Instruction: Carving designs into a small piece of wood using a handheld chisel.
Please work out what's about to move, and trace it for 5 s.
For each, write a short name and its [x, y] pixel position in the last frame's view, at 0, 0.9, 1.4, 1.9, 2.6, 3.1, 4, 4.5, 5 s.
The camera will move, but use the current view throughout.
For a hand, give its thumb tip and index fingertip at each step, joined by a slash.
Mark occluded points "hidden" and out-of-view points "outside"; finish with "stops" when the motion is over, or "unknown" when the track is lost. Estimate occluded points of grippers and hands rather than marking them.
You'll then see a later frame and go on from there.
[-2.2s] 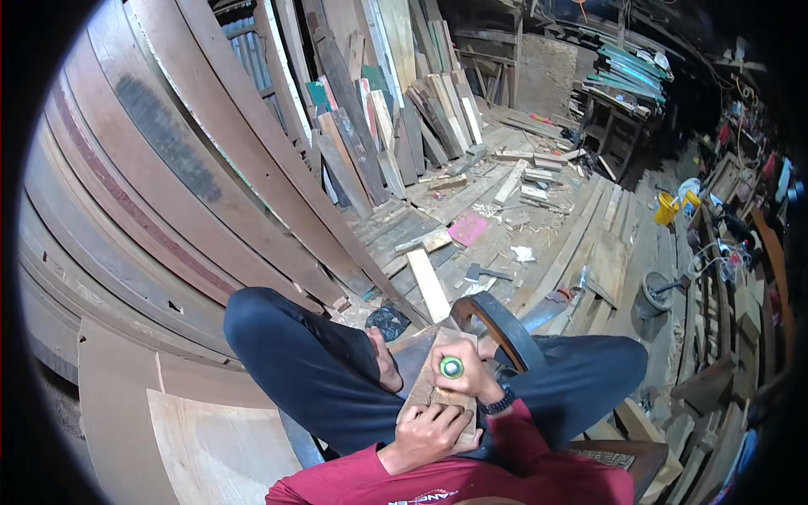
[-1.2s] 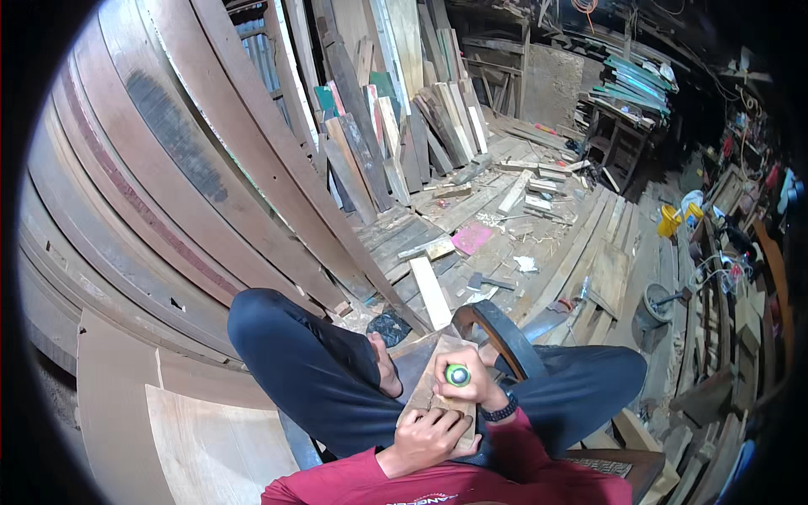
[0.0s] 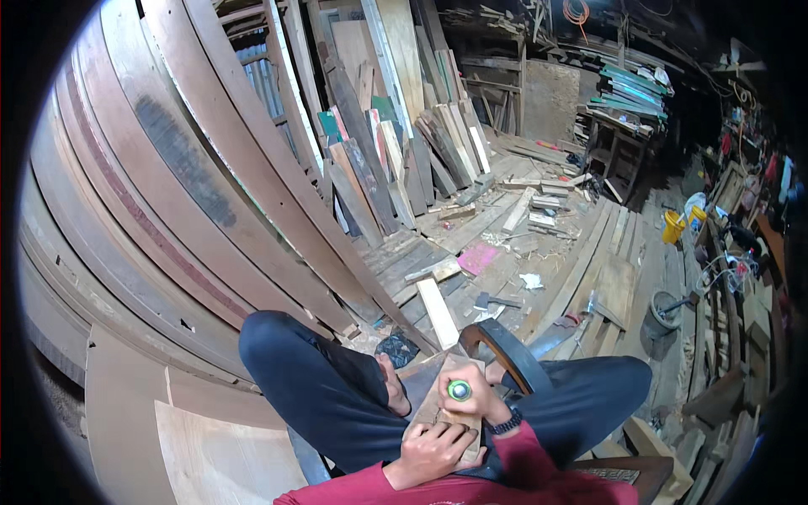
green-handled chisel: [458, 389] [456, 391] [448, 387] [445, 387] [439, 391] [444, 389] [438, 392] [456, 392] [456, 396]

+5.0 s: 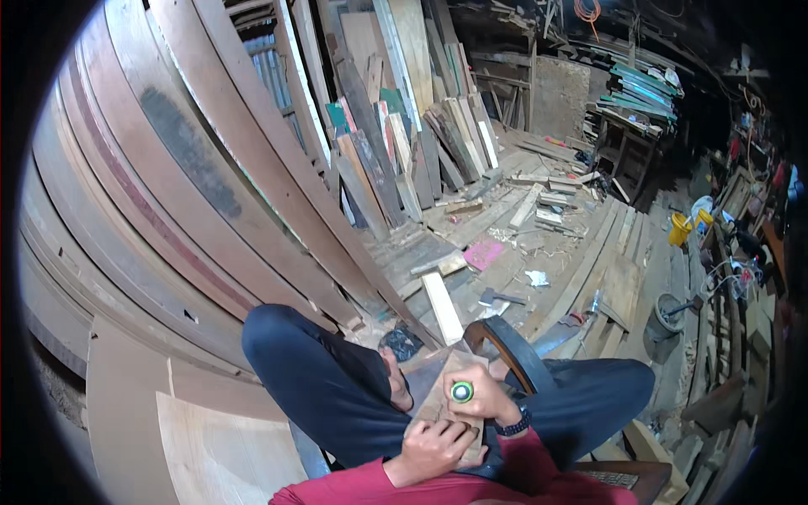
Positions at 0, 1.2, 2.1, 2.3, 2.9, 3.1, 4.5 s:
green-handled chisel: [461, 391] [458, 386] [461, 387] [449, 380] [463, 381] [458, 381] [462, 387]
right hand: [445, 402]/[452, 393] [436, 394]/[448, 389] [440, 397]/[451, 391] [433, 388]/[444, 384] [444, 394]/[454, 388] stops

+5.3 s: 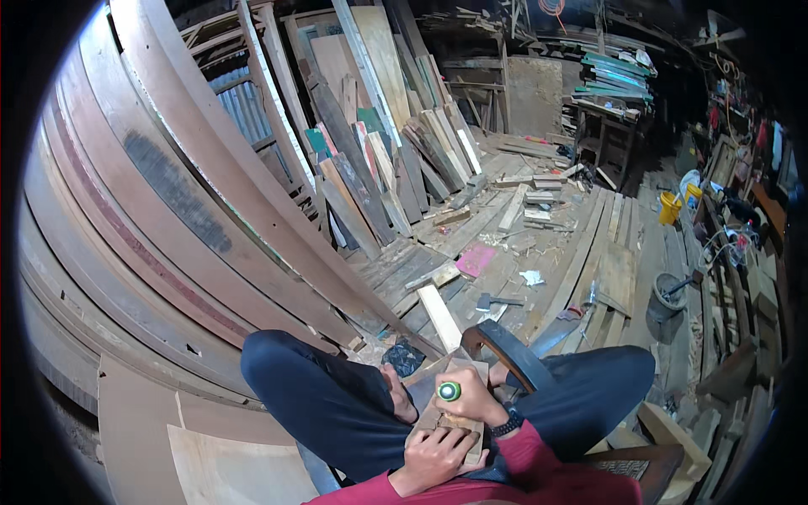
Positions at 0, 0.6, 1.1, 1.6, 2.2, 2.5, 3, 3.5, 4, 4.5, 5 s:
green-handled chisel: [449, 391] [451, 386] [443, 383] [449, 386] [451, 386] [447, 392] [465, 390] [465, 386] [462, 382] [463, 391] [461, 400]
right hand: [432, 398]/[441, 394] [434, 395]/[444, 390] [431, 391]/[439, 386] [432, 399]/[441, 389] [431, 398]/[442, 393] [430, 401]/[441, 394] [437, 407]/[454, 400] [444, 400]/[460, 394] [442, 394]/[456, 389] [451, 411]/[462, 400] [453, 424]/[463, 413]

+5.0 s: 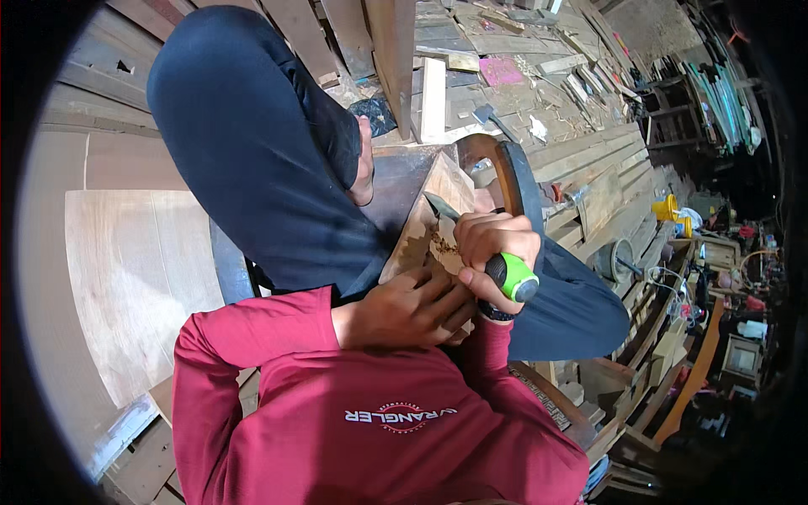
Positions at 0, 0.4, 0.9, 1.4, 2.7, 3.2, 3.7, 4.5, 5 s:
green-handled chisel: [486, 249] [473, 229] [482, 251] [489, 269] [506, 242] [475, 223] [498, 224] [511, 228] [501, 250]
right hand: [459, 277]/[477, 266] [443, 248]/[461, 237] [454, 283]/[473, 274] [460, 302]/[479, 294] [477, 263]/[497, 262] [446, 227]/[463, 226] [467, 226]/[484, 230] [487, 231]/[499, 232] [474, 266]/[496, 263]

